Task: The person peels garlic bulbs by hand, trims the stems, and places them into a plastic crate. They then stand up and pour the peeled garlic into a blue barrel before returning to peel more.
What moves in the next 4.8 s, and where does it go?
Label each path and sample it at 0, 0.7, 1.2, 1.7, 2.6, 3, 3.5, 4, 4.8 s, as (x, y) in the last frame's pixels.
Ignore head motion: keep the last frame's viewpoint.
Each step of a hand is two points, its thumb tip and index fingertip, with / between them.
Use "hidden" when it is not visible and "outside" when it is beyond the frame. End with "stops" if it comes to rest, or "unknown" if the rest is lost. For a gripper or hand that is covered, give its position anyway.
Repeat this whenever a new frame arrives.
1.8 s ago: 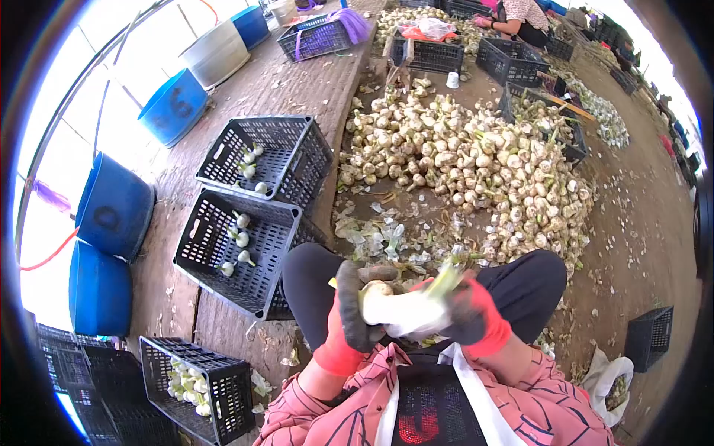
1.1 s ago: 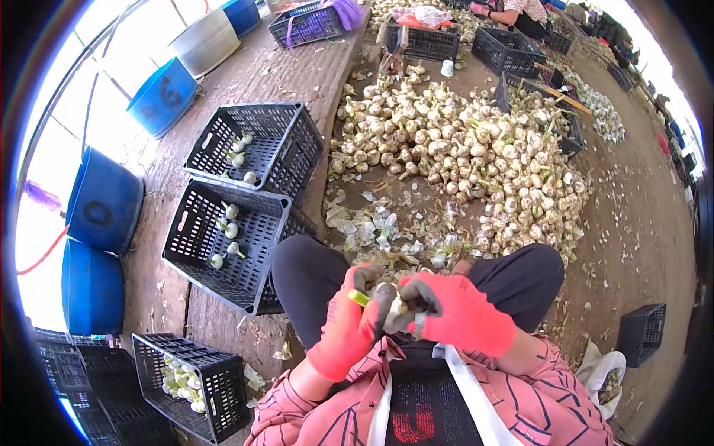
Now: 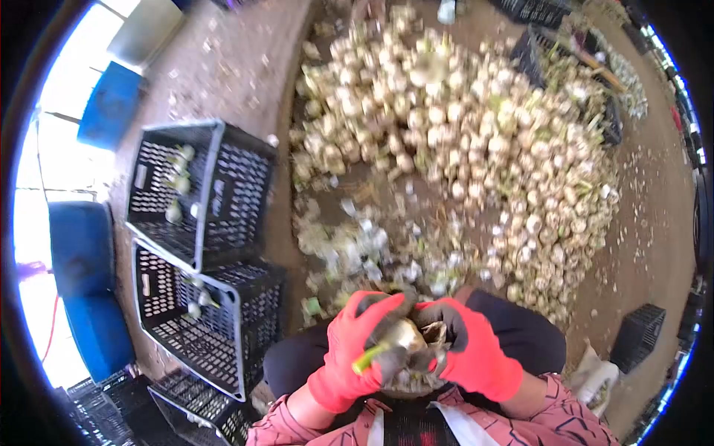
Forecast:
garlic bulb with green stem: (404, 338) outside hidden hidden hidden hidden hidden hidden hidden
orange hose: (52, 329) (52, 329) (52, 329) (52, 329) (52, 329) (52, 329) (52, 329) (66, 369) (63, 372)
left hand: (412, 353)/(399, 294) outside/(252, 392) unknown
right hand: (412, 365)/(417, 318) outside/(306, 438) unknown

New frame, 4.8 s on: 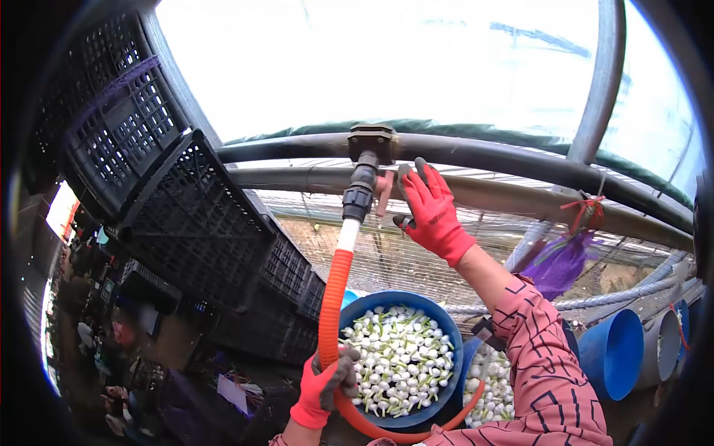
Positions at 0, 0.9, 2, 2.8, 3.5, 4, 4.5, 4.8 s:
orange hose: (331, 374) (328, 388) (336, 362) (421, 439) hidden hidden hidden hidden
left hand: (345, 359)/(352, 356) (343, 367)/(348, 360) (342, 358)/(352, 352) outside unknown
right hand: (404, 219)/(406, 180) (380, 202)/(389, 178) (414, 215)/(403, 207) outside unknown

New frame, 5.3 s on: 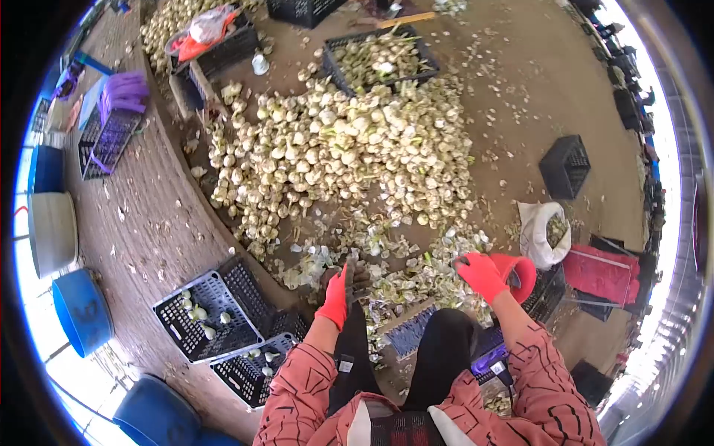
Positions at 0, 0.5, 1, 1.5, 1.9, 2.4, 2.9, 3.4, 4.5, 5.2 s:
garlic bulb with green stem: hidden hidden (364, 205) (396, 304) (389, 307) (399, 306) (399, 306) (377, 297) (380, 306) (361, 292)
left hand: (352, 265)/(361, 267) (309, 228)/(306, 224) (382, 270)/(372, 238) (431, 349)/(417, 346) (427, 357)/(418, 342) (414, 354)/(422, 342) (426, 349)/(411, 339) (387, 344)/(402, 327) (401, 356)/(415, 341) (376, 324)/(373, 309)
right hand: (460, 266)/(460, 258) (352, 179)/(360, 173) (393, 240)/(384, 232) (439, 350)/(426, 342) (431, 348)/(426, 341) (434, 339)/(424, 339) (431, 342)/(427, 343) (433, 347)/(424, 340) (431, 326)/(424, 322) (397, 319)/(394, 315)

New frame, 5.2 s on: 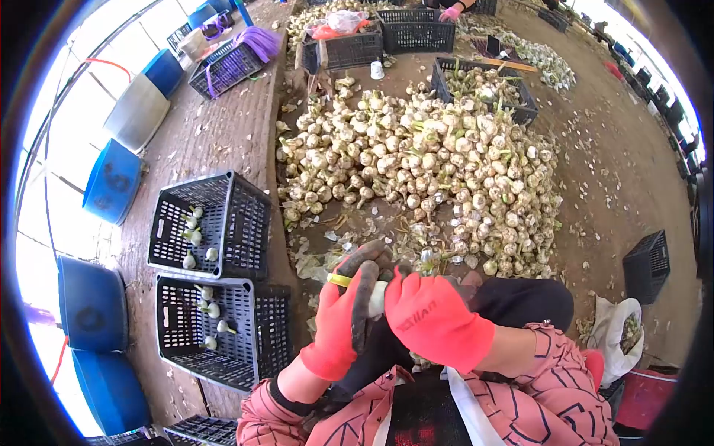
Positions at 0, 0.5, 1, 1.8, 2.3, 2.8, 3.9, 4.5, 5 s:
garlic bulb with green stem: (376, 298) (181, 242) (190, 259) stops
garlic bulb with green stem: hidden hidden (393, 219) (352, 245) (355, 243) (346, 247) (349, 262) (336, 269) (326, 268)
left hand: (367, 266)/(376, 250) (190, 201)/(196, 199) (366, 208)/(363, 176) (328, 191)/(336, 188) (327, 201)/(336, 200) (322, 213)/(306, 200) (309, 209)/(322, 207) (294, 216)/(304, 201) (285, 209)/(293, 197)
right hand: (409, 297)/(408, 284) (421, 218)/(427, 217) (397, 205)/(394, 195) (352, 202)/(349, 187) (344, 212)/(335, 193) (333, 217)/(327, 204) (336, 208)/(336, 209) (355, 217)/(354, 207) (340, 230)/(339, 225)

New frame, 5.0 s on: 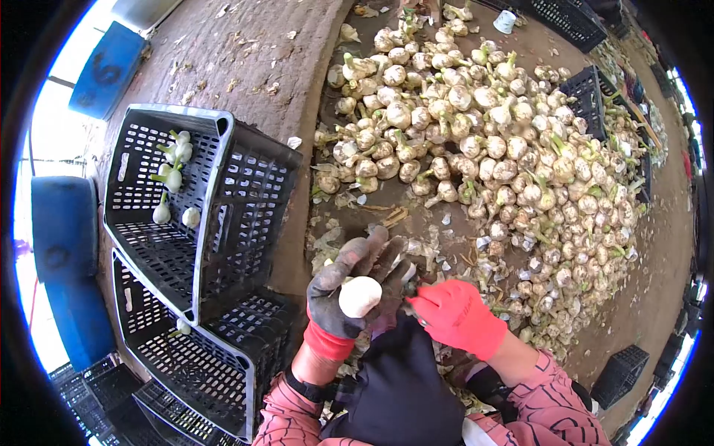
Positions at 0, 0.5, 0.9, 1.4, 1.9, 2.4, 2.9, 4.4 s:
garlic bulb with green stem: (359, 295) (252, 235) (182, 186) stops
garlic bulb with green stem: (446, 192) (427, 221) (407, 250) (400, 317) (408, 316) (400, 305) (398, 314) (384, 307)
left hand: (340, 270)/(363, 240) (248, 236)/(280, 201) (424, 286)/(388, 219) (425, 348)/(407, 277) (402, 290)/(433, 299) (413, 327)/(402, 279) (388, 309)/(401, 284) (385, 316)/(386, 293)
right hand: (423, 314)/(425, 305) (441, 206)/(434, 187) (422, 249)/(411, 226) (438, 319)/(424, 292) (438, 329)/(433, 303) (430, 332)/(432, 308) (430, 337)/(430, 315) (417, 334)/(409, 319)

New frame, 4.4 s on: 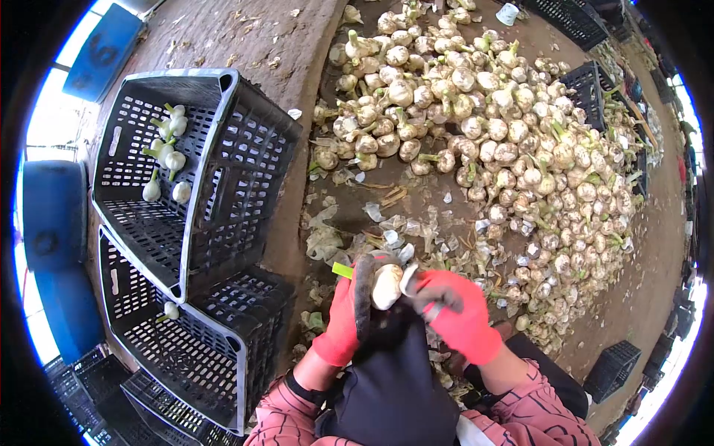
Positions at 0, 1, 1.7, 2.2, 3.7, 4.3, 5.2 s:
garlic bulb with green stem: (385, 285) (391, 286) (338, 302) (161, 321) hidden hidden hidden
garlic bulb with green stem: (445, 161) (445, 161) (445, 161) hidden (449, 433) (442, 414) (452, 404)
left hand: (390, 291)/(390, 267) (384, 280)/(380, 260) (286, 287)/(326, 240) (161, 343)/(157, 315) unknown
right hand: (425, 310)/(417, 293) (415, 310)/(415, 285) (439, 264)/(437, 243) (440, 164)/(438, 151) outside outside outside

